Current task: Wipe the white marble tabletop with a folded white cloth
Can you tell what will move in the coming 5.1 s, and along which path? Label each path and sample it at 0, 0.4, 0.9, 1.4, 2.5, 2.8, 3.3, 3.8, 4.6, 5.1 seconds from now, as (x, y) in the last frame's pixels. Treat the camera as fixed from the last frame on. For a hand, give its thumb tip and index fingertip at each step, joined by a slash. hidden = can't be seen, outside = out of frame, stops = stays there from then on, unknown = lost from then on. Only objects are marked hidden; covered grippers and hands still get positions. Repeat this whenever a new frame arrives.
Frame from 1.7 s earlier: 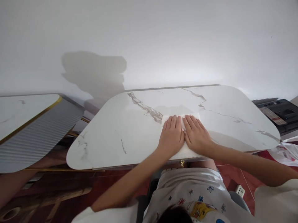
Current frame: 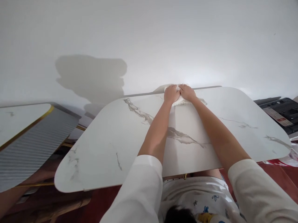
folded white cloth: (179, 95) (179, 98) (183, 118) (187, 152) (187, 95) (187, 95) (191, 112) (193, 148) (205, 112) (197, 93)
left hand: (177, 90)/(178, 86) (177, 93)/(178, 87) (179, 113)/(178, 105) (185, 149)/(182, 133) (185, 90)/(186, 85) (186, 90)/(186, 86) (188, 108)/(189, 100) (191, 146)/(192, 129) (204, 108)/(204, 102) (197, 89)/(197, 85)
right hand: (181, 88)/(178, 87) (181, 91)/(178, 88) (183, 112)/(180, 104) (192, 148)/(186, 133) (190, 90)/(187, 85) (190, 90)/(187, 85) (192, 107)/(189, 100) (197, 145)/(192, 130) (206, 107)/(202, 99) (199, 87)/(195, 84)

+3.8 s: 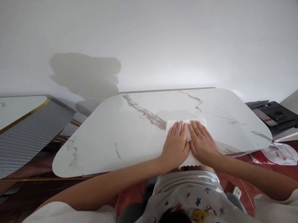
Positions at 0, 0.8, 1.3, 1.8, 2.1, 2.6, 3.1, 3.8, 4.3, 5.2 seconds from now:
folded white cloth: (188, 141) (201, 110) (193, 93) (195, 100) (199, 116) (206, 140) (221, 130) (200, 99) (197, 93) (205, 124)
left hand: (186, 138)/(187, 123) (199, 106)/(200, 101) (194, 89)/(193, 86) (194, 97)/(194, 91) (196, 112)/(195, 103) (206, 140)/(203, 124) (221, 128)/(217, 114) (201, 94)/(199, 88) (198, 90)/(196, 85) (205, 123)/(201, 111)
right hand: (191, 138)/(187, 124) (201, 105)/(198, 98) (195, 88)/(192, 85) (197, 96)/(194, 90) (199, 111)/(195, 102) (208, 137)/(201, 122) (221, 126)/(215, 113) (202, 93)/(198, 89) (200, 89)/(197, 85) (207, 121)/(203, 111)

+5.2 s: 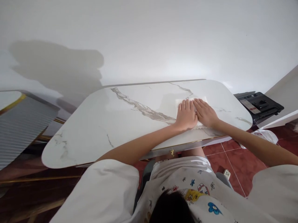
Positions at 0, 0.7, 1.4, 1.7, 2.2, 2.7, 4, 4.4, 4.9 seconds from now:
folded white cloth: (195, 114) (213, 119) (196, 89) (193, 85) (195, 91) (199, 116) (201, 89) (198, 85) (201, 93)
left hand: (194, 113)/(191, 102) (213, 117)/(210, 105) (197, 86)/(196, 83) (195, 81)/(194, 80) (196, 88)/(195, 82) (197, 115)/(197, 104) (204, 86)/(202, 81) (200, 82)/(199, 78) (202, 89)/(200, 83)
right hand: (196, 111)/(193, 102) (214, 114)/(210, 106) (199, 85)/(196, 81) (197, 81)/(195, 78) (199, 86)/(195, 82) (200, 113)/(196, 104) (204, 85)/(202, 81) (201, 81)/(198, 78) (203, 87)/(199, 83)

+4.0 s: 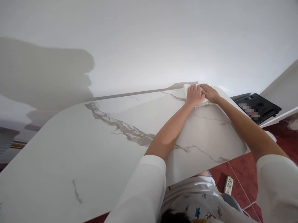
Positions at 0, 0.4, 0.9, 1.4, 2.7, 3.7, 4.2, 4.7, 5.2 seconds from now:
folded white cloth: (198, 95) (194, 91) (199, 100) (212, 125) (200, 93) (207, 104) (226, 137) (241, 125) (219, 100)
left hand: (202, 93)/(199, 87) (197, 88)/(195, 83) (200, 97)/(197, 89) (214, 126)/(208, 112) (204, 93)/(202, 86) (211, 103)/(205, 93) (236, 141)/(224, 121) (252, 127)/(239, 110) (224, 96)/(219, 92)
right hand: (202, 91)/(198, 86) (197, 86)/(194, 83) (201, 94)/(196, 89) (213, 121)/(205, 110) (203, 90)/(199, 85) (210, 100)/(205, 93) (231, 130)/(223, 118) (244, 119)/(237, 109) (222, 97)/(218, 91)

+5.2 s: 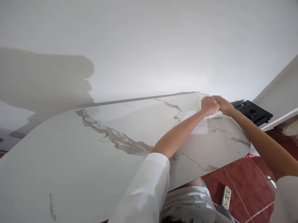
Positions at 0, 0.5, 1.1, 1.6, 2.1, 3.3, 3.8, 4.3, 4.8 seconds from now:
folded white cloth: (212, 107) (201, 97) (215, 109) (236, 134) (221, 126) (195, 100) (207, 120) (219, 147) (201, 123)
left hand: (216, 103)/(211, 99) (203, 93)/(202, 91) (218, 105)/(214, 101) (239, 131)/(233, 119) (220, 122)/(220, 116) (196, 97)/(196, 92) (208, 117)/(205, 109) (221, 145)/(216, 129) (202, 121)/(200, 113)
right hand: (214, 104)/(210, 98) (205, 94)/(202, 90) (219, 107)/(214, 100) (238, 130)/(231, 119) (223, 123)/(218, 113) (198, 97)/(194, 92) (209, 116)/(205, 107) (221, 144)/(214, 128) (204, 120)/(199, 110)

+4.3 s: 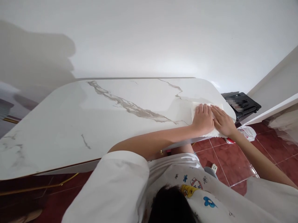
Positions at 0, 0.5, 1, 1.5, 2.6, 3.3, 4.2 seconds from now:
folded white cloth: (210, 120) (197, 103) (183, 86) (180, 83) (186, 120) (178, 99) (168, 84)
left hand: (211, 118)/(209, 106) (198, 100)/(197, 94) (183, 82)/(185, 79) (181, 79)/(182, 76) (186, 119)/(185, 106) (177, 96)/(178, 89) (169, 80)/(171, 76)
right hand: (211, 118)/(207, 106) (199, 100)/(196, 92) (184, 81)/(183, 77) (182, 78)/(181, 75) (188, 117)/(185, 106) (177, 93)/(176, 88) (170, 78)/(169, 74)

